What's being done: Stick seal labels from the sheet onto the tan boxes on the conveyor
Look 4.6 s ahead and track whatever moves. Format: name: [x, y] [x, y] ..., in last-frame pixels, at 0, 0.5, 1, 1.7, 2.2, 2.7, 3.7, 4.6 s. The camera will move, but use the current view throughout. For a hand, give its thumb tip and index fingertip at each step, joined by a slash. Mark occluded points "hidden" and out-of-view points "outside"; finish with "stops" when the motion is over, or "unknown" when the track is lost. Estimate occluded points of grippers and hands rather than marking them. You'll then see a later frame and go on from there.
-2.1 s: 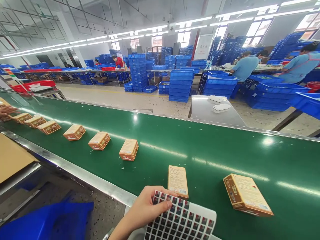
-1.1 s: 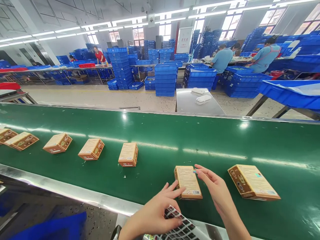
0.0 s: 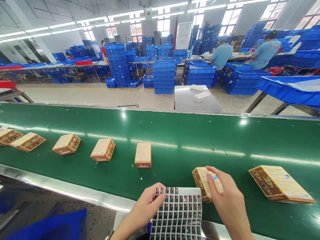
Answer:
sheet of holographic seal labels: [177, 215] [164, 206] [166, 203] [177, 205] [164, 206] [155, 203] [168, 206] [159, 207]
small holographic seal label: [215, 177] [224, 180] [224, 180] [224, 180] hidden hidden hidden hidden
small holographic seal label: hidden hidden [161, 152] [176, 152] [175, 159] stops
small holographic seal label: hidden hidden hidden hidden hidden [149, 155] [160, 155] [187, 170]
left hand: [169, 193]/[167, 200] [155, 183]/[154, 192] [160, 182]/[158, 186] [173, 187]/[170, 190] [158, 183]/[162, 181] [146, 182]/[146, 188] [163, 188]/[159, 195] [153, 188]/[159, 189]
right hand: [206, 177]/[204, 169] [174, 183]/[172, 185] [168, 151]/[168, 153] [181, 150]/[187, 145] [168, 179]/[165, 178] [163, 158]/[162, 156] [167, 153]/[170, 154] [159, 185]/[155, 185]

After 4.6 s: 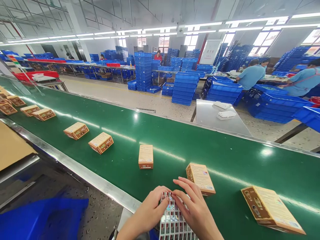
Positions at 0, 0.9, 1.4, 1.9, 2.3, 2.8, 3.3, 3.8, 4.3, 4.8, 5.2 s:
sheet of holographic seal labels: [175, 219] [167, 210] [176, 213] [181, 215] [172, 219] [172, 218] [152, 204] [162, 214] [170, 220] [175, 220] [170, 219]
tan printed box: [101, 143] [101, 143] [101, 143] [101, 143] [101, 143] [101, 143] [136, 160] [143, 165] [154, 169] [165, 174] [181, 185]
small holographic seal label: hidden [166, 158] [173, 159] [186, 164] stops
small holographic seal label: hidden hidden hidden hidden hidden hidden [167, 158] [151, 158] [158, 162] [172, 169] [172, 169]
left hand: [170, 196]/[175, 199] [159, 186]/[158, 194] [167, 191]/[165, 199] [174, 194]/[171, 202] [169, 193]/[164, 207] [169, 198]/[169, 201] [143, 179]/[143, 181] [151, 191]/[151, 195] [160, 199]/[159, 203] [165, 200]/[164, 204] [162, 194]/[163, 201]
right hand: [177, 195]/[172, 193] [171, 157]/[169, 158] [175, 159]/[175, 161] [188, 159]/[190, 158] [173, 195]/[169, 186] [172, 196]/[169, 195] [174, 166]/[174, 161] [159, 157]/[159, 158] [165, 162]/[165, 163] [176, 163]/[176, 161] [162, 192]/[159, 191]

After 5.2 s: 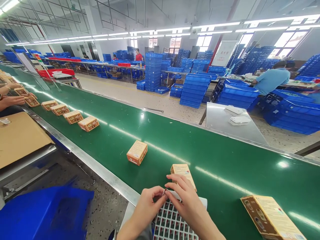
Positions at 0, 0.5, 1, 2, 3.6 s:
sheet of holographic seal labels: [176, 219] [166, 213] [158, 205] [174, 214] [178, 223]
small holographic seal label: hidden hidden [159, 153] [174, 163] [203, 177]
left hand: [168, 194]/[169, 201] [161, 186]/[162, 190] [150, 179]/[151, 181] [167, 194]/[165, 198] [181, 214]/[175, 210]
right hand: [169, 191]/[165, 190] [168, 182]/[168, 184] [160, 153]/[160, 153] [176, 157]/[179, 158] unknown

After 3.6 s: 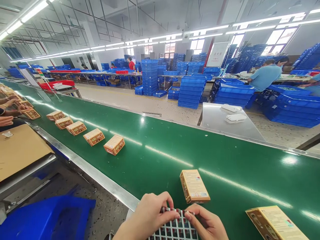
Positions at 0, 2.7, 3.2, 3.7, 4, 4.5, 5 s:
sheet of holographic seal labels: [175, 226] [174, 230] [178, 229] [175, 221] [172, 220] [175, 222] [172, 222]
left hand: [177, 217]/[172, 213] [164, 220]/[165, 223] [166, 220]/[166, 224] [168, 209]/[164, 215] [165, 204]/[161, 210] [167, 204]/[156, 216] [166, 201]/[158, 215]

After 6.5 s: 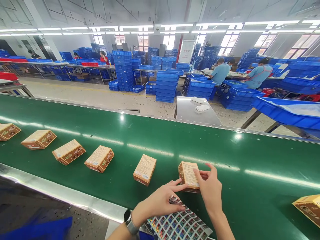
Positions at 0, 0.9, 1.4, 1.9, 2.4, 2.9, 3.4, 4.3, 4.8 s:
sheet of holographic seal labels: [180, 223] [154, 214] [161, 223] [173, 224] [168, 222] [155, 215] [152, 217] [166, 224] [155, 220]
small holographic seal label: [195, 170] [246, 187] [246, 187] [246, 187] [246, 187] [246, 187] [246, 187] hidden hidden
small holographic seal label: hidden [171, 194] [175, 169] [184, 171] [200, 177] stops
small holographic seal label: hidden hidden hidden hidden hidden [168, 193] [166, 165] [175, 170] [185, 178]
left hand: [188, 213]/[189, 216] [150, 190]/[140, 205] [168, 208]/[167, 213] [177, 211]/[173, 217] [171, 204]/[171, 208] [156, 192]/[144, 204] [154, 197]/[153, 203] [173, 211]/[168, 218] [157, 197]/[159, 190]
right hand: [196, 167]/[201, 164] [181, 194]/[178, 193] [180, 166]/[178, 166] [186, 169]/[185, 172] [203, 174]/[202, 170] [175, 191]/[172, 183] [175, 170]/[173, 165] [179, 168]/[182, 167] [174, 197]/[170, 193]

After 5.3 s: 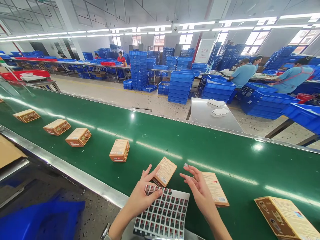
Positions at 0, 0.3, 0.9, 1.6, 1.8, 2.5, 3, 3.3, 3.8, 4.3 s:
sheet of holographic seal labels: [162, 212] [163, 219] [173, 225] [166, 218] [164, 218] [157, 213] [165, 218] [170, 221] [162, 215] [158, 214]
tan printed box: [164, 171] [166, 173] [175, 175] [230, 206] stops
small holographic seal label: [186, 165] [177, 166] [185, 171] [201, 180] [201, 180] [201, 180] [201, 180] [201, 180] [201, 180] hidden
small holographic seal label: hidden hidden hidden hidden [170, 194] [160, 159] [167, 161] [174, 162] [179, 173] [179, 173]
left hand: [163, 191]/[160, 200] [166, 202]/[165, 208] [178, 211]/[177, 218] [168, 196]/[163, 208] [167, 195]/[161, 207] [158, 190]/[156, 200] [168, 196]/[166, 206] [174, 202]/[174, 209] [164, 192]/[161, 203] [157, 189]/[158, 199]
right hand: [188, 177]/[187, 167] [180, 167]/[178, 164] [186, 171]/[186, 175] [182, 197]/[178, 193] [175, 196]/[173, 192] [166, 158]/[165, 160] [173, 161]/[173, 164] [178, 161]/[183, 160] [173, 192]/[168, 186] [166, 191]/[163, 191]

